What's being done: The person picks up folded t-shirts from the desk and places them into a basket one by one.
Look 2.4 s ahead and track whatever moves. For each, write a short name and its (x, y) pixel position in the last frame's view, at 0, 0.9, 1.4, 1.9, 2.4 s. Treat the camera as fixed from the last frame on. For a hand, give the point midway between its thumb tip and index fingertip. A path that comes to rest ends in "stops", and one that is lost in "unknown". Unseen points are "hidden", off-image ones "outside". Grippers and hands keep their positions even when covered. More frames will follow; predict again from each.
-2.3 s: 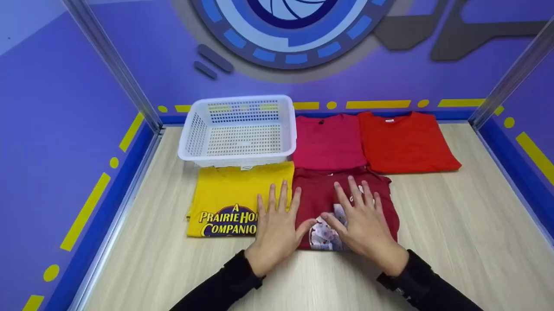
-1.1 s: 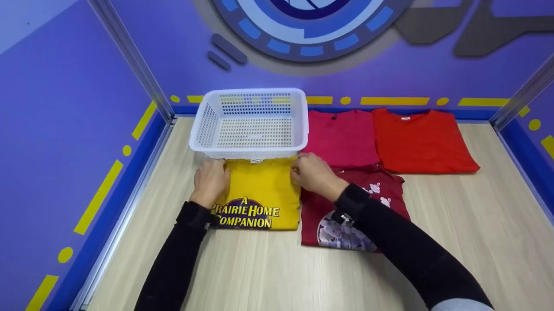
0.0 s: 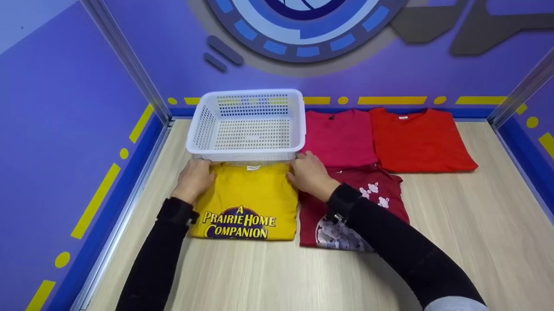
yellow printed t-shirt: (247, 202) (247, 202) (247, 200) (244, 190) (244, 170)
left hand: (218, 171) (219, 174) (216, 170) (207, 164) (198, 151)
right hand: (293, 176) (291, 177) (292, 176) (288, 164) (287, 148)

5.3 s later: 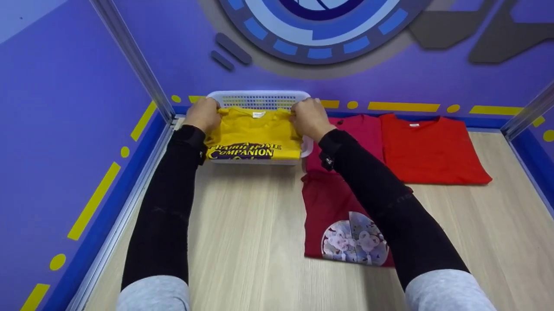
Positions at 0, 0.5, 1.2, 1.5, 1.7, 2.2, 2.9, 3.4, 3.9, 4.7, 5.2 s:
left hand: (225, 117) (226, 128) (231, 126) (230, 130) (231, 128) (239, 141) (236, 147) (236, 147) (241, 150) (296, 159) (328, 204)
right hand: (293, 120) (294, 126) (299, 122) (299, 124) (296, 123) (285, 143) (284, 148) (282, 148) (273, 152) (324, 168) (376, 204)

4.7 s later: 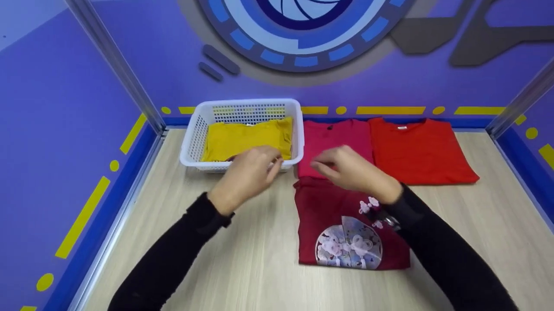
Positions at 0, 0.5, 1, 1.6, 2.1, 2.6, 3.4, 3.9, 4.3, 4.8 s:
dark red t-shirt with round print: (350, 222) (351, 222) (350, 223) (334, 224) (323, 226) stops
left hand: (286, 165) (321, 210) (318, 213) (303, 213) (294, 213) (285, 195) stops
right hand: (315, 173) (368, 207) (369, 211) (354, 213) (344, 215) (357, 193) (354, 195) (354, 195) (351, 196) (358, 198)

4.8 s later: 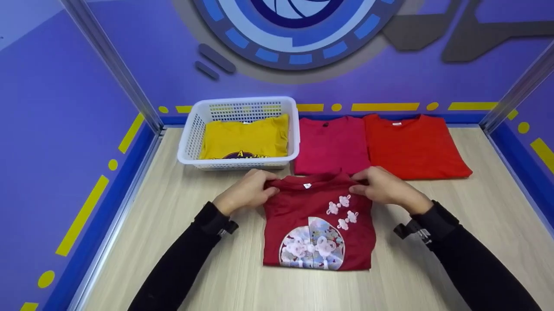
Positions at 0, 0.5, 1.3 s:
dark red t-shirt with round print: (318, 221) (314, 201) (278, 161)
left hand: (284, 191) (277, 174) (235, 143)
right hand: (353, 193) (352, 177) (319, 141)

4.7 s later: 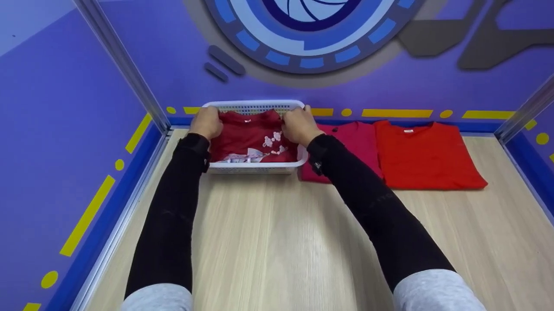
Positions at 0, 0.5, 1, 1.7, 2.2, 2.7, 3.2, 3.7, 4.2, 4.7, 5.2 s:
pink t-shirt: (351, 146) (351, 146) (351, 146) (351, 146) (351, 146) (351, 146) (351, 146) (351, 146) (351, 157) (349, 157) (348, 170)
left hand: (221, 125) (222, 118) (234, 124) (231, 134) (235, 135) (240, 158) (248, 155) (313, 161) (334, 172) (327, 169) (325, 180)
right hand: (288, 129) (290, 123) (290, 123) (289, 137) (286, 140) (276, 160) (278, 160) (329, 153) (357, 163) (355, 169) (353, 182)

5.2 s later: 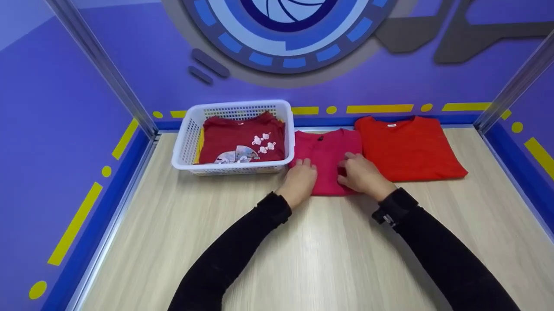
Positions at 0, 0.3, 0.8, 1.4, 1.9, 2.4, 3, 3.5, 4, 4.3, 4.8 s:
pink t-shirt: (327, 162) (325, 174) (323, 194) (324, 212) (324, 218) (323, 219) (323, 217) (324, 221) (325, 217) (319, 206) (289, 172)
left hand: (313, 177) (311, 186) (310, 204) (308, 222) (300, 216) (287, 185) (293, 189) (294, 189) (293, 184) (286, 175) (259, 151)
right hand: (341, 177) (341, 186) (342, 203) (344, 222) (344, 227) (352, 179) (350, 183) (352, 184) (360, 178) (362, 170) (345, 148)

